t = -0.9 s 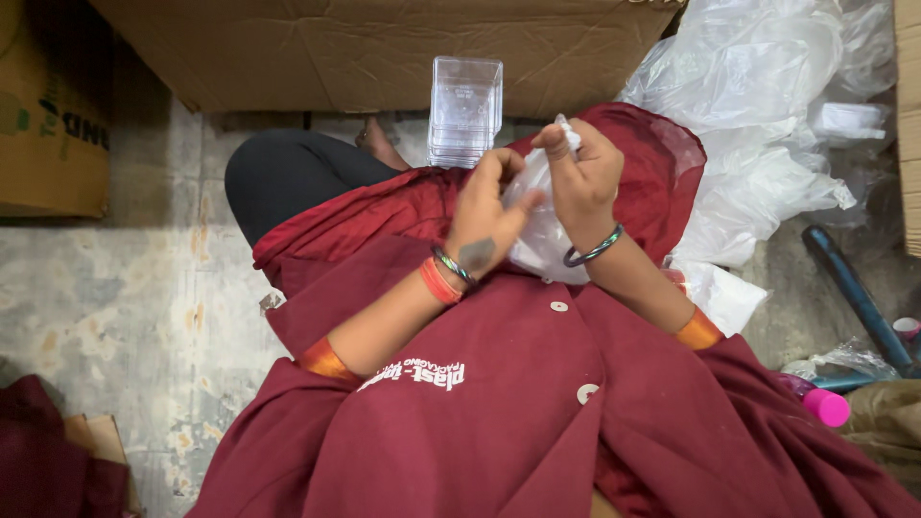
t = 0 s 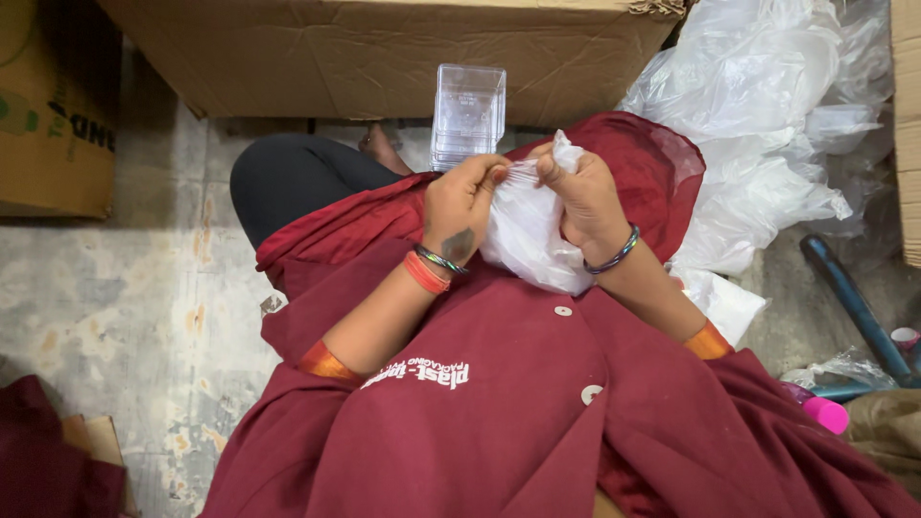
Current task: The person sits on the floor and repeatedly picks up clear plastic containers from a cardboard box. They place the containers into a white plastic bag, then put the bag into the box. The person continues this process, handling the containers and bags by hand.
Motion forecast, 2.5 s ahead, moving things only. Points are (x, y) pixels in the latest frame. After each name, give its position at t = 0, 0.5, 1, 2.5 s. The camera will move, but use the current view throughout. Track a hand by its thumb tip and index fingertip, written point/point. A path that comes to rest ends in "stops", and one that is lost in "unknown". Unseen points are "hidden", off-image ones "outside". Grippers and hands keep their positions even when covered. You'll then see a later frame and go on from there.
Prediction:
white plastic bag: (532, 223) (535, 228) (536, 229) (511, 185)
left hand: (501, 170)/(499, 167) (516, 177)/(511, 178) (520, 185)/(516, 185) (447, 92)/(449, 80)
right hand: (544, 163)/(537, 165) (539, 167)/(536, 163) (549, 167)/(541, 169) (517, 115)/(509, 110)

